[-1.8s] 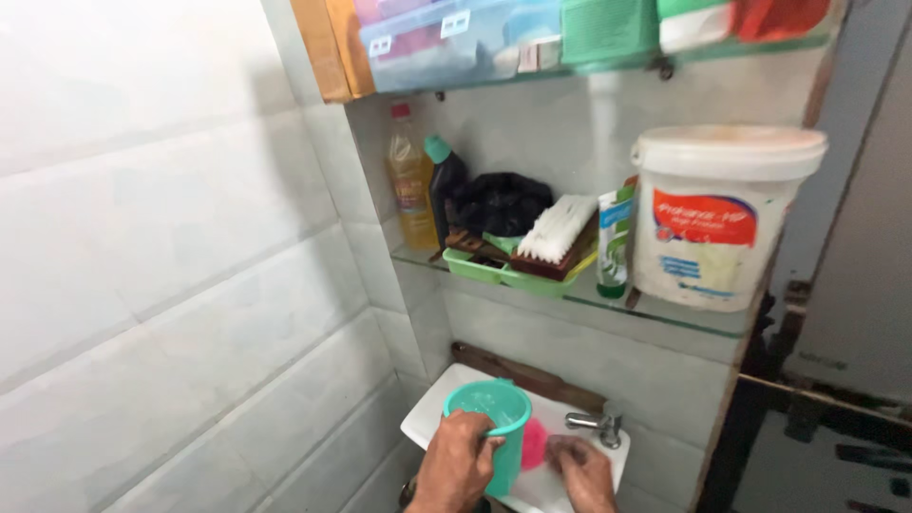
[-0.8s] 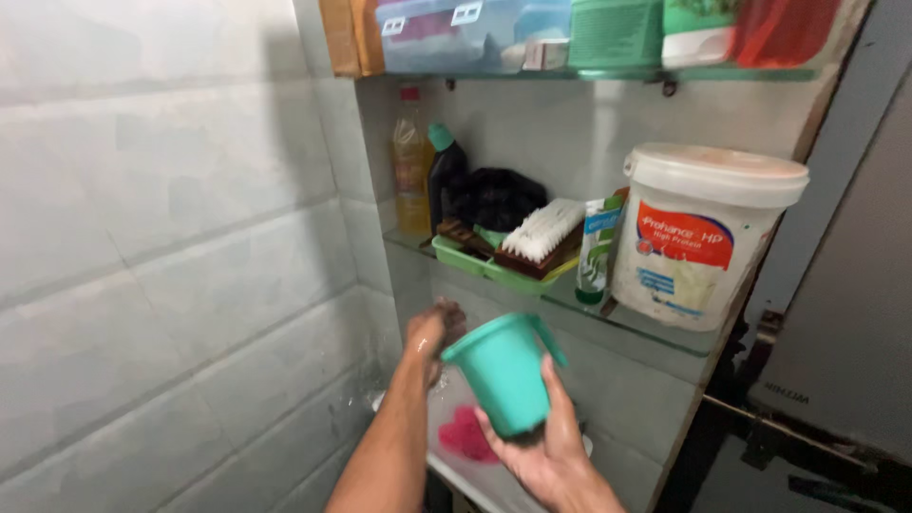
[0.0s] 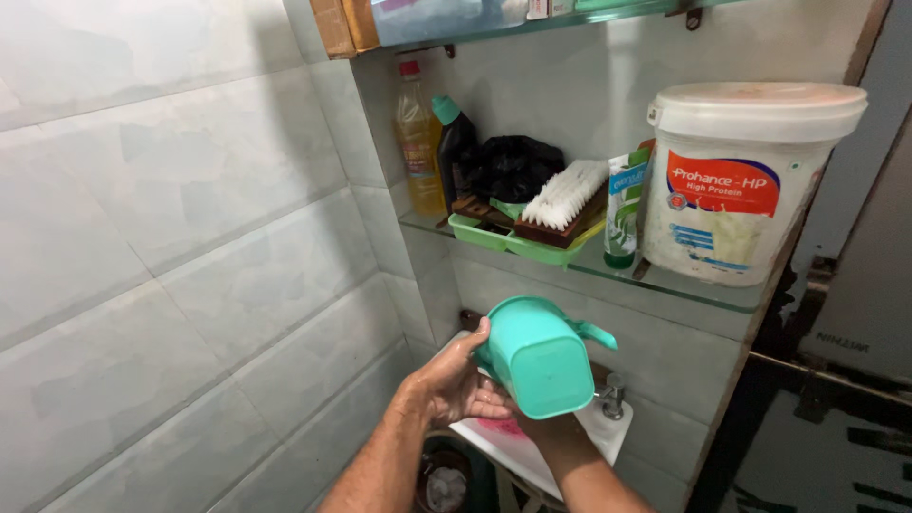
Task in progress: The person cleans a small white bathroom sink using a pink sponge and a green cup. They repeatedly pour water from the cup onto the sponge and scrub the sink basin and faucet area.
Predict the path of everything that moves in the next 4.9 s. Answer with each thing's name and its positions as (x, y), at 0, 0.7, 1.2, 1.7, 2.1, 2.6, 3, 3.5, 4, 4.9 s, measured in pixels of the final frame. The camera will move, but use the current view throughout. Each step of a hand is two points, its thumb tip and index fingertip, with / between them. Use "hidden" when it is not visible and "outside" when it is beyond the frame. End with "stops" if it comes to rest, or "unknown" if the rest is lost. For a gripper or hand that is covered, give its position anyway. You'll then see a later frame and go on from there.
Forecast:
green plastic cup: (539, 358) (441, 352) (453, 340) (467, 375) (446, 354) (447, 346) (446, 349) (448, 348) stops
pink sponge: (499, 423) (499, 423) (499, 423) (499, 423) (499, 423) (445, 327) (446, 345) (429, 352) (498, 386) (471, 402)
left hand: (483, 313)/(515, 362) (445, 365)/(428, 369) (456, 360)/(441, 362) (457, 378)/(443, 372) (450, 372)/(435, 377) (453, 375)/(436, 373) stops
right hand: (534, 342)/(509, 335) (532, 452)/(532, 434) (531, 447)/(531, 425) (542, 445)/(540, 428) (524, 450)/(522, 405) (521, 417)/(523, 405) (504, 426)/(511, 418) (479, 426)/(478, 417) (548, 435)/(551, 434) (493, 453)/(486, 429)

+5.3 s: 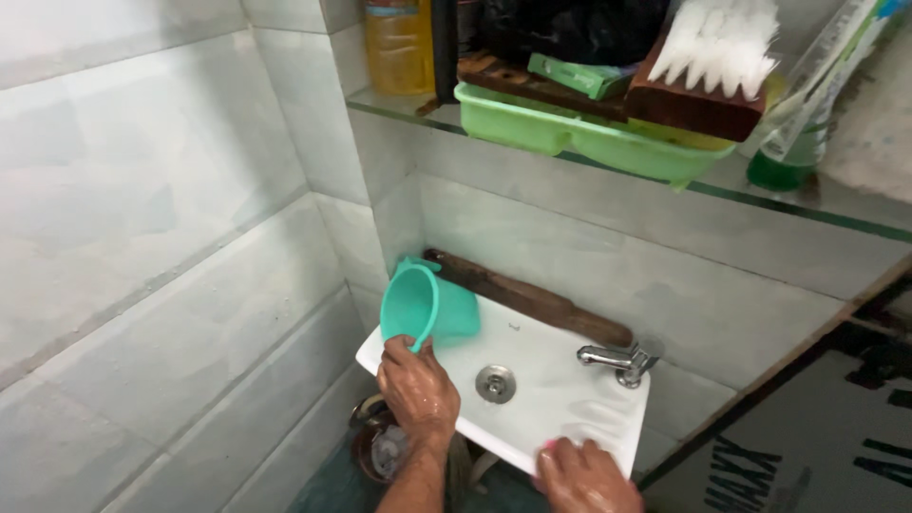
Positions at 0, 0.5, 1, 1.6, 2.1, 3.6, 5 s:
green plastic cup: (426, 306) (319, 316) (427, 347) (544, 371) (541, 375) (546, 367) (540, 363)
pink sponge: (550, 449) (443, 370) (552, 398) (556, 425) stops
left hand: (429, 345)/(409, 342) (307, 369)/(288, 360) (408, 398)/(400, 379) (549, 423)/(557, 395) (533, 423)/(509, 358) (540, 417)/(515, 333) (531, 412)/(511, 332)
right hand: (545, 476)/(547, 450) (395, 366)/(400, 359) (542, 412)/(555, 386) (591, 409)/(590, 371) (588, 408)/(589, 377) (578, 402)/(581, 381) (573, 397)/(562, 357)

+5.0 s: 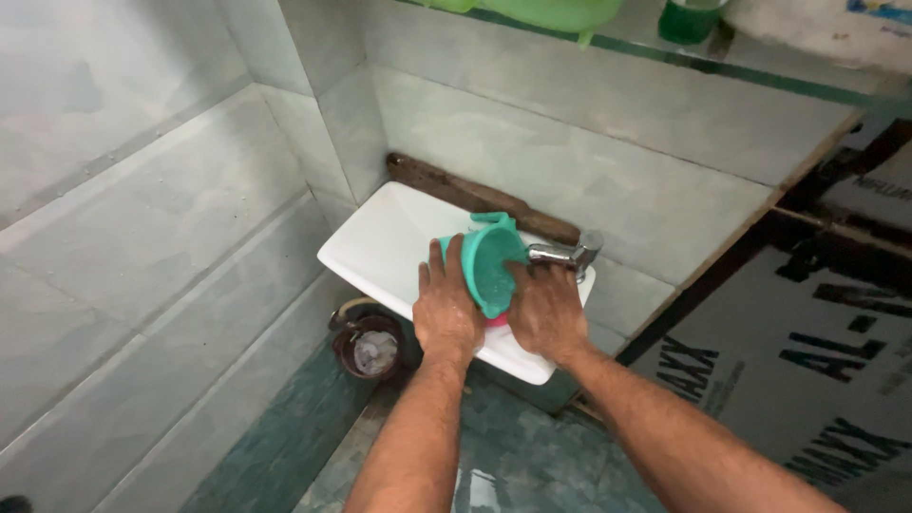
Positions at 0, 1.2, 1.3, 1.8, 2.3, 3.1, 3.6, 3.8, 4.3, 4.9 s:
green plastic cup: (486, 265) (483, 263) (482, 263) (481, 268) (484, 267) (483, 267) (483, 269) (477, 270) (468, 266) (364, 214)
pink sponge: (497, 321) (497, 321) (497, 321) (497, 321) (497, 321) (497, 321) (497, 321) (497, 321) (497, 321) (425, 282)
left hand: (475, 312)/(457, 235) (475, 313)/(453, 233) (475, 316)/(452, 235) (476, 309)/(453, 234) (476, 312)/(454, 236) (479, 311)/(452, 235) (483, 308)/(454, 238) (483, 305)/(458, 236) (495, 299)/(434, 229) (374, 234)/(417, 196)
right hand: (517, 298)/(511, 261) (519, 297)/(509, 260) (519, 297)/(510, 259) (520, 298)/(511, 261) (518, 300)/(512, 263) (519, 300)/(512, 262) (517, 300)/(513, 263) (519, 298)/(508, 267) (517, 286)/(531, 240) (431, 310)/(441, 283)

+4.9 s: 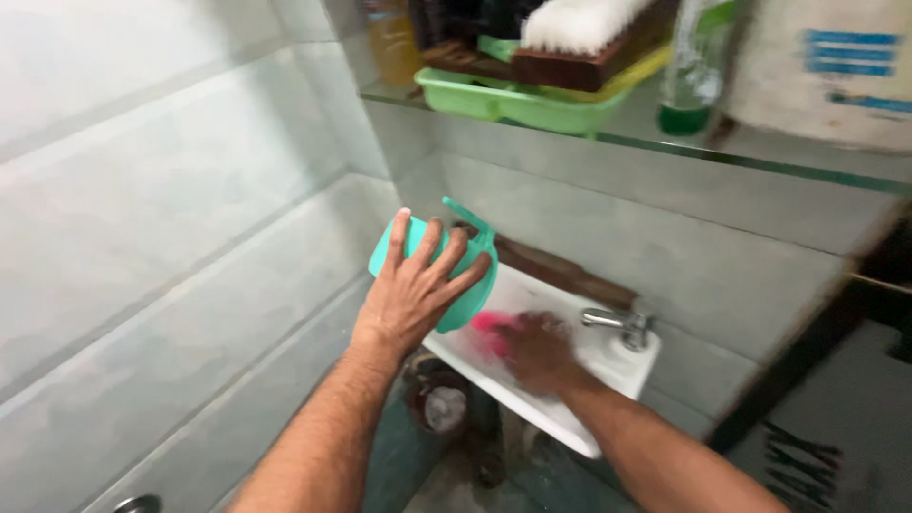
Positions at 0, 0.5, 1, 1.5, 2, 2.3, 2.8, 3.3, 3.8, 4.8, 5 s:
green plastic cup: (439, 268) (368, 272) (367, 272) (370, 268) (442, 260) (451, 251) (426, 280) (414, 290) (365, 359) outside outside
pink sponge: (494, 332) (509, 338) (527, 357) (538, 382) (549, 391) (538, 390) (525, 342) stops
left hand: (447, 284)/(483, 253) (382, 312)/(390, 230) (398, 323)/(380, 235) (408, 321)/(386, 229) (445, 294)/(493, 252) (482, 297)/(418, 221) (463, 298)/(406, 269) (444, 308)/(394, 280) (372, 383)/(354, 347) outside outside
right hand: (499, 359)/(510, 334) (507, 354)/(510, 329) (533, 376)/(535, 356) (551, 391)/(548, 376) (555, 410)/(549, 380) (530, 407)/(540, 350) (532, 399)/(555, 337) (536, 393)/(558, 335) (381, 409)/(400, 349) outside outside

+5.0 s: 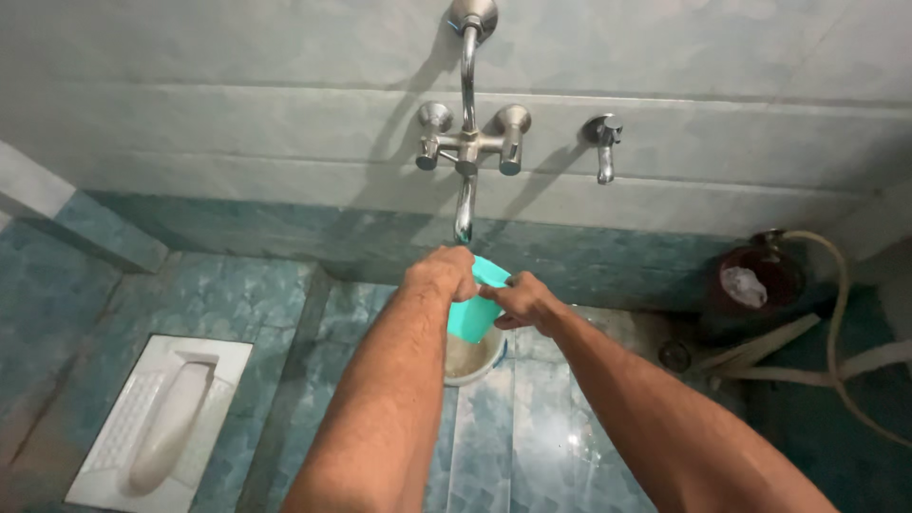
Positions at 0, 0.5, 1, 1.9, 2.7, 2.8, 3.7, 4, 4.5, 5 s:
green plastic cup: (476, 301) (467, 320) (471, 337) hidden hidden hidden hidden hidden hidden hidden
left hand: (479, 293)/(466, 272) (463, 323)/(448, 298) (472, 311)/(448, 274) outside outside outside outside outside outside outside
right hand: (483, 289)/(498, 302) (473, 316)/(483, 318) (515, 297)/(549, 261) outside outside outside outside outside outside outside

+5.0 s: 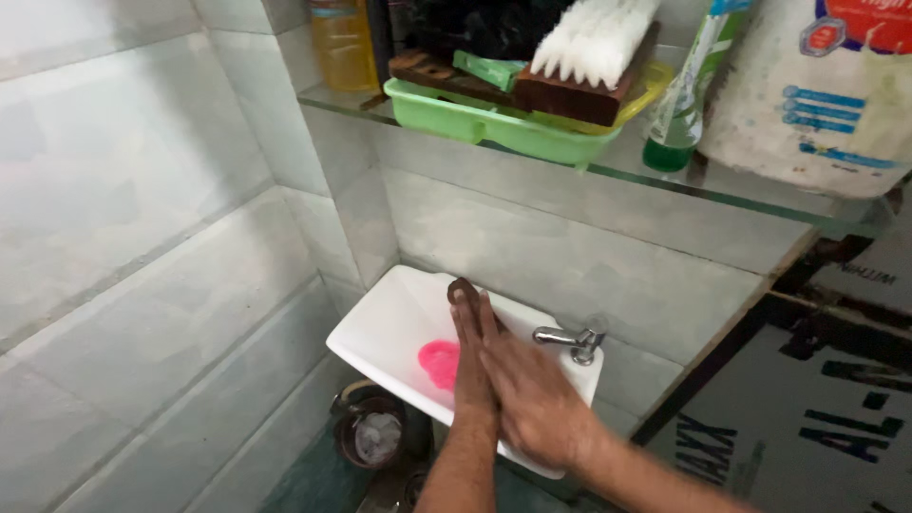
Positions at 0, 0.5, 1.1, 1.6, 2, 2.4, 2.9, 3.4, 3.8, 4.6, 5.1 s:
pink sponge: (442, 363) (442, 363) (442, 363) (442, 363) (442, 363) (442, 363) (442, 363) (442, 363) (442, 363) (471, 378) (471, 371)
brown wooden paddle: (492, 363) (499, 355) (474, 353) (486, 379) (479, 363) (430, 240) (414, 215) (412, 210) (406, 209) (413, 214) (413, 214)
left hand: (506, 363)/(498, 314) (469, 367)/(461, 360) (456, 373)/(433, 349) (453, 364)/(435, 345) (456, 373)/(433, 355) (448, 367)/(429, 343) (453, 369)/(427, 345) (462, 369)/(423, 344) (453, 369)/(422, 346) (453, 384)/(444, 373) (452, 379)/(443, 365)
right hand: (510, 396)/(495, 341) (507, 398)/(519, 347) (461, 369)/(489, 358) (476, 335)/(469, 365) (455, 357)/(461, 378) (421, 265)/(441, 223) (402, 249)/(424, 208) (407, 263)/(419, 189) (396, 269)/(418, 193) (499, 368)/(507, 366) (483, 339)/(473, 347)

